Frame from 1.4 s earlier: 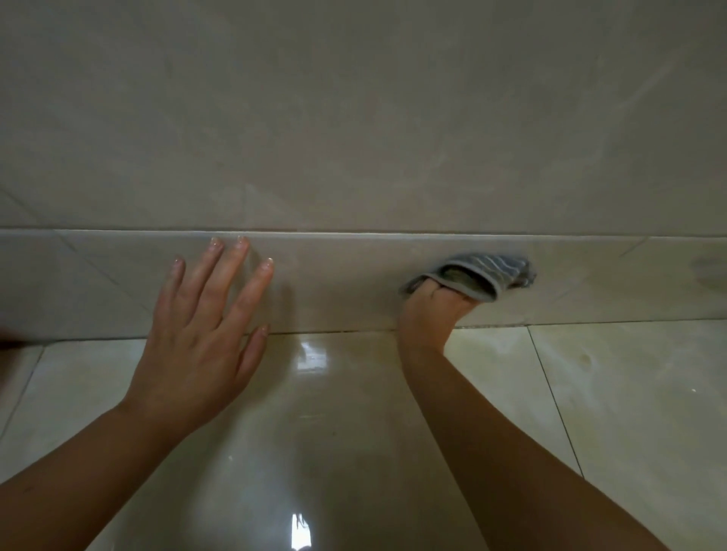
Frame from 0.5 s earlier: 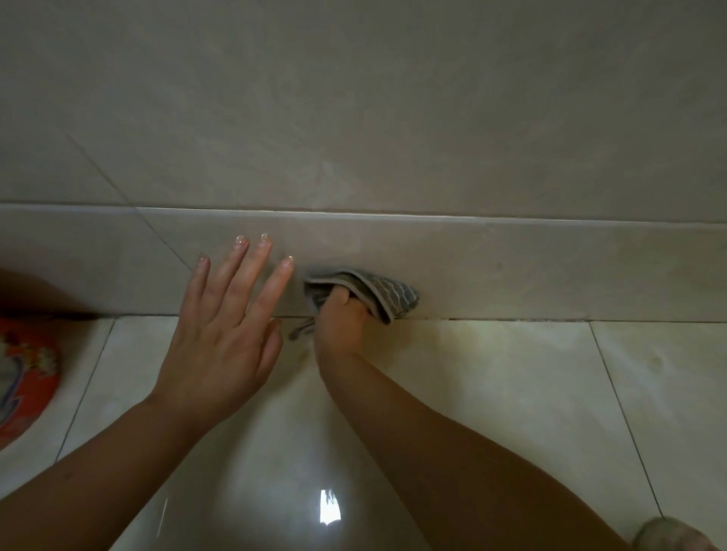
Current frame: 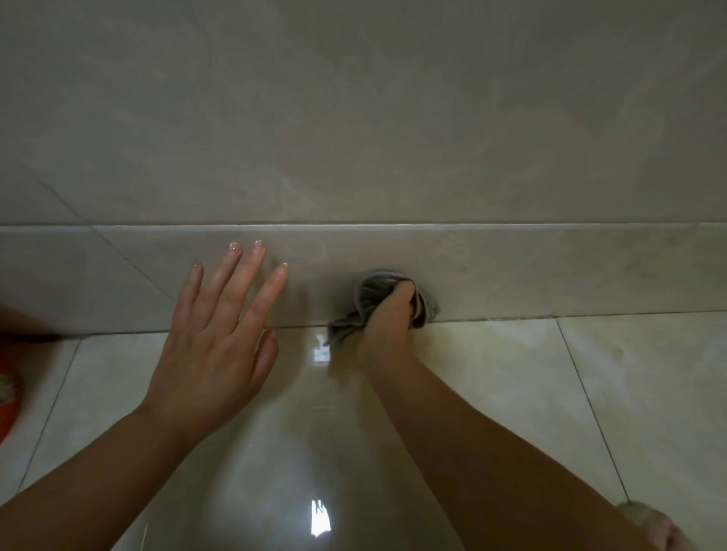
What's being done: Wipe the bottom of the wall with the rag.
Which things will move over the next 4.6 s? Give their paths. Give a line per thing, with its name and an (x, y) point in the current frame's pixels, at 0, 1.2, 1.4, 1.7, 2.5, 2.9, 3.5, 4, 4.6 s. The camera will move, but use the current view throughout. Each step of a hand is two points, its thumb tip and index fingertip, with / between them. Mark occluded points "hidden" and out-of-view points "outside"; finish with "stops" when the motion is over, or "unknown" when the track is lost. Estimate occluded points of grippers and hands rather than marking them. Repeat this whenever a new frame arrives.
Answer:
gray striped rag: (384, 298) (553, 278) (579, 278) (589, 247) (621, 262) (659, 243) (613, 272) (601, 256) (592, 280)
left hand: (267, 325)/(272, 264) (500, 249)/(558, 132) (571, 239)/(665, 91) (508, 256)/(562, 143) (490, 287)/(516, 226) (511, 292)/(543, 229) (512, 289)/(546, 222) (479, 296)/(507, 231) (445, 309)/(463, 246)
right hand: (399, 284)/(396, 301) (631, 246)/(584, 234) (634, 266)/(622, 244) (623, 232)/(655, 221) (609, 254)/(650, 254) (632, 234)/(695, 227) (615, 270)/(632, 278) (601, 238)/(644, 245) (581, 277)/(616, 277)

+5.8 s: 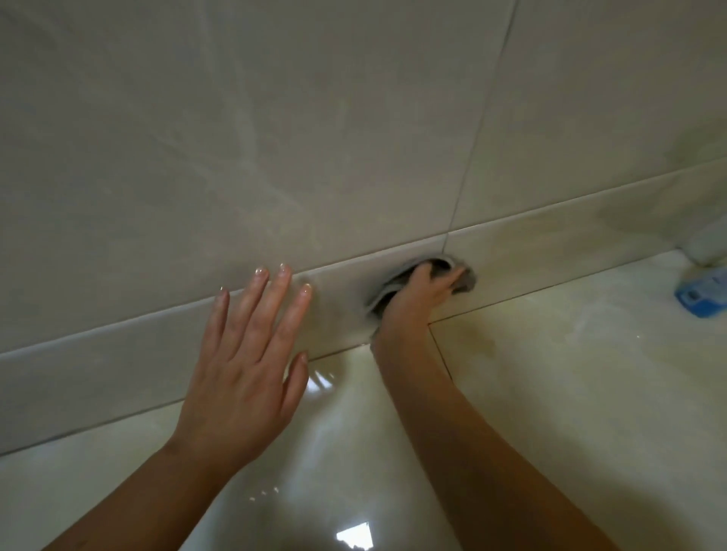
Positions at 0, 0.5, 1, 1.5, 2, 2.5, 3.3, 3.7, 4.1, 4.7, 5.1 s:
gray striped rag: (420, 276) (488, 226) (508, 244) (563, 231) (656, 192) (541, 253) (450, 288) (494, 290) (549, 267) (603, 236) (642, 225)
left hand: (299, 349)/(297, 281) (384, 299)/(402, 227) (419, 283)/(448, 213) (440, 270)/(464, 204) (447, 273)/(473, 202) (448, 281)/(458, 208) (454, 299)/(458, 238) (451, 306)/(464, 239) (469, 306)/(488, 241) (515, 294)/(556, 232) (550, 277)/(599, 214)
right hand: (428, 266)/(461, 267) (478, 208)/(522, 193) (499, 232)/(526, 225) (549, 221)/(588, 215) (640, 188)/(681, 174) (515, 248)/(555, 232) (430, 298)/(463, 274) (486, 278)/(519, 271) (545, 253)/(572, 251) (602, 219)/(636, 208) (641, 212)/(666, 199)

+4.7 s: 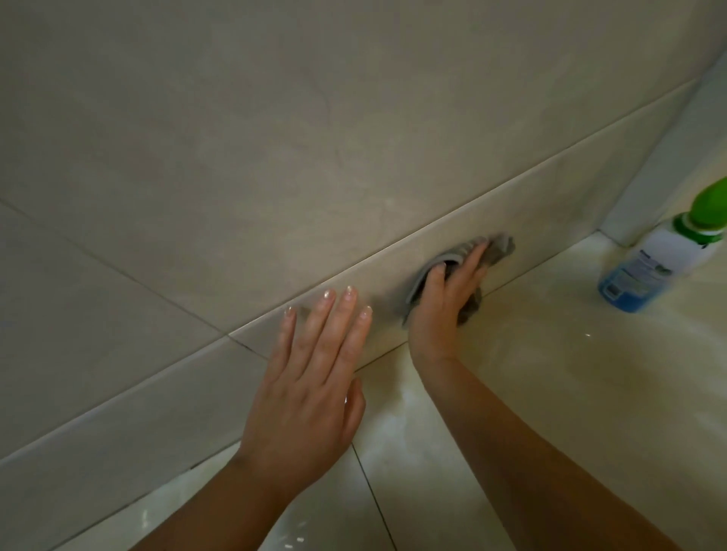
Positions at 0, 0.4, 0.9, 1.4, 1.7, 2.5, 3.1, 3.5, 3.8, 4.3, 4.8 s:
gray striped rag: (457, 269) (495, 248) (526, 217) (552, 211) (662, 96) (481, 274) (516, 240) (617, 172) (526, 263) (435, 304) (361, 294)
left hand: (349, 374)/(361, 300) (386, 343)/(406, 268) (419, 328)/(443, 251) (444, 305)/(475, 230) (455, 292)/(486, 219) (439, 313)/(469, 245) (439, 326)/(468, 253) (436, 323)/(463, 252) (409, 342)/(431, 271) (335, 400)/(340, 325) (266, 497)/(243, 401)
right hand: (445, 254)/(487, 228) (484, 236)/(517, 210) (527, 203)/(551, 184) (563, 188)/(600, 171) (641, 101)/(692, 61) (500, 246)/(507, 245) (532, 212)/(553, 206) (635, 158)/(651, 151) (561, 218)/(551, 231) (473, 263)/(448, 253) (384, 264)/(367, 248)

